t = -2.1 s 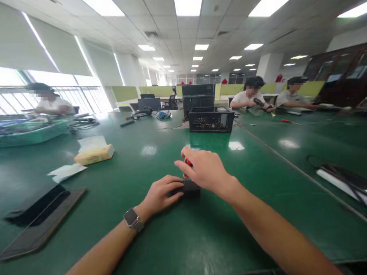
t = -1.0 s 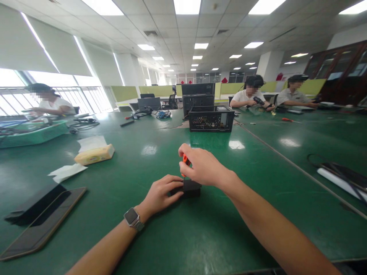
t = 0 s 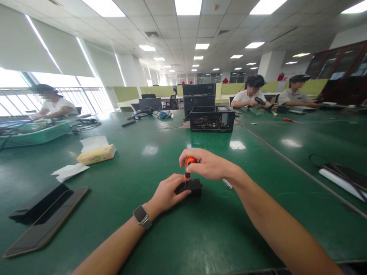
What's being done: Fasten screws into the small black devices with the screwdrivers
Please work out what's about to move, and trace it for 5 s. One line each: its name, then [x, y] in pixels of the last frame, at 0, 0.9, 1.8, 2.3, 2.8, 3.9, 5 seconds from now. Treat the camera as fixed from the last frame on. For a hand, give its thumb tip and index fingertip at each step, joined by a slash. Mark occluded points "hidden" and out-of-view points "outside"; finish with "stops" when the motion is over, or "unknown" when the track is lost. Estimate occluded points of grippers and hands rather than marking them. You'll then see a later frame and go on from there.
orange and black screwdriver: [188, 170] [188, 166] [199, 158] [199, 159] [200, 159] [197, 162] [200, 162]
left hand: [188, 191]/[188, 183] [190, 192]/[196, 181] stops
right hand: [190, 169]/[184, 169] [186, 161]/[183, 160] [199, 145]/[201, 149] [200, 147]/[202, 151] [201, 147]/[203, 150] [198, 150]/[201, 152] [199, 151]/[201, 153]

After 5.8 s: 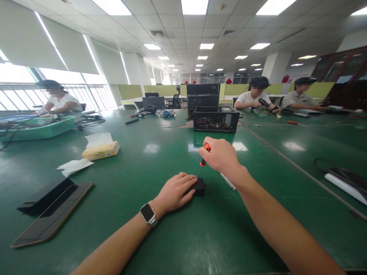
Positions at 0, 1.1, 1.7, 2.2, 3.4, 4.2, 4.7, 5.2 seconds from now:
orange and black screwdriver: [204, 161] [204, 161] hidden hidden hidden [223, 171] [221, 184] [210, 181]
right hand: [204, 148]/[206, 152] [203, 148]/[205, 151] [203, 151]/[205, 152] [199, 152]/[201, 152] [201, 155]/[203, 151] [209, 149]/[208, 151] [207, 179]/[205, 175] [198, 172]/[198, 166]

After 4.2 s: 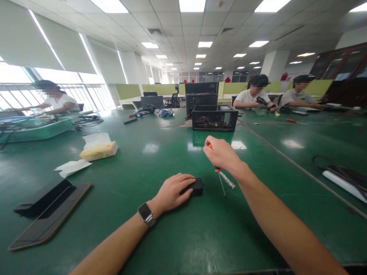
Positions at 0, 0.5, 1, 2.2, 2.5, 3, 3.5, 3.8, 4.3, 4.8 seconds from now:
orange and black screwdriver: [218, 170] [219, 183] [209, 180] stops
clear-handled screwdriver: [227, 179] hidden hidden [223, 178] [211, 162] [203, 182] [209, 176] [221, 172] [218, 174] [216, 176]
small black box device: [194, 187] [193, 187] [193, 187] [193, 188] [193, 188] [192, 190] [190, 189] [195, 192] [194, 194] [193, 195]
left hand: [191, 190]/[197, 181] [191, 191]/[197, 182] [191, 191]/[197, 183] [190, 191]/[197, 183] [189, 191]/[199, 181] [190, 183]/[190, 175] [189, 180]/[186, 186] [198, 193]/[204, 183] [193, 194]/[200, 189] [192, 195]/[199, 191]
right hand: [207, 148]/[206, 150] [206, 178]/[204, 174] [197, 171]/[197, 166] [218, 174]/[221, 174] [211, 162]/[209, 164] [204, 187]/[197, 186] [206, 177]/[209, 175] [218, 169]/[225, 172] [215, 172]/[221, 174] [213, 174]/[218, 176]

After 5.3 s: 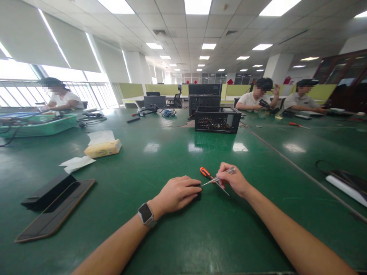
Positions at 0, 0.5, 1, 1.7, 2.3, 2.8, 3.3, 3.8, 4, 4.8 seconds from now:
clear-handled screwdriver: [220, 177] [220, 177] [220, 177] [218, 180] [216, 185] [216, 187] [211, 187] [208, 188] [209, 189] [215, 178]
small black box device: [196, 195] [196, 195] [193, 194] [193, 192] [193, 192] [193, 192] [193, 192] [191, 191] stops
left hand: [196, 196]/[203, 192] [195, 196]/[203, 193] [196, 196]/[201, 188] [198, 197]/[201, 186] [197, 196]/[201, 185] [197, 195]/[200, 184] stops
right hand: [216, 175]/[221, 178] [217, 174]/[223, 177] [217, 174]/[222, 176] [216, 178]/[217, 179] [216, 185]/[218, 185] [218, 185]/[220, 186] [206, 190]/[210, 192] [206, 192]/[205, 192] [205, 192]/[203, 192] [217, 181]/[218, 182]

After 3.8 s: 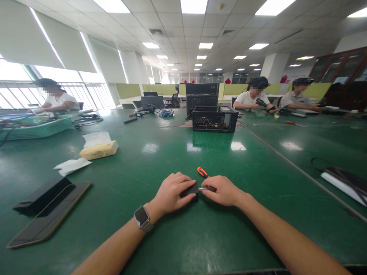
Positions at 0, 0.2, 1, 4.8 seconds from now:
orange and black screwdriver: [205, 175] [205, 175] [205, 175] [221, 167]
clear-handled screwdriver: [206, 188] [207, 189] [214, 177] [211, 172]
right hand: [204, 192]/[203, 192] [203, 191]/[201, 192] [215, 180]/[216, 182] [216, 166]/[216, 164]

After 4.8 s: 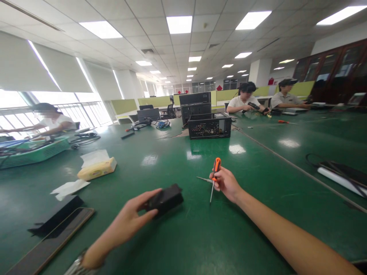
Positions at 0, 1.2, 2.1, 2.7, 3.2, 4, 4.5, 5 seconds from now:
orange and black screwdriver: [214, 176] [203, 169] [201, 171] [198, 173] [200, 173] [201, 173] [200, 173] [204, 168]
right hand: [214, 173]/[214, 171] [197, 156]/[200, 158] [195, 161]/[199, 163] [194, 166]/[194, 160] [197, 162]/[193, 159] [197, 164]/[197, 165] [199, 163]/[198, 161] [203, 156]/[204, 157]

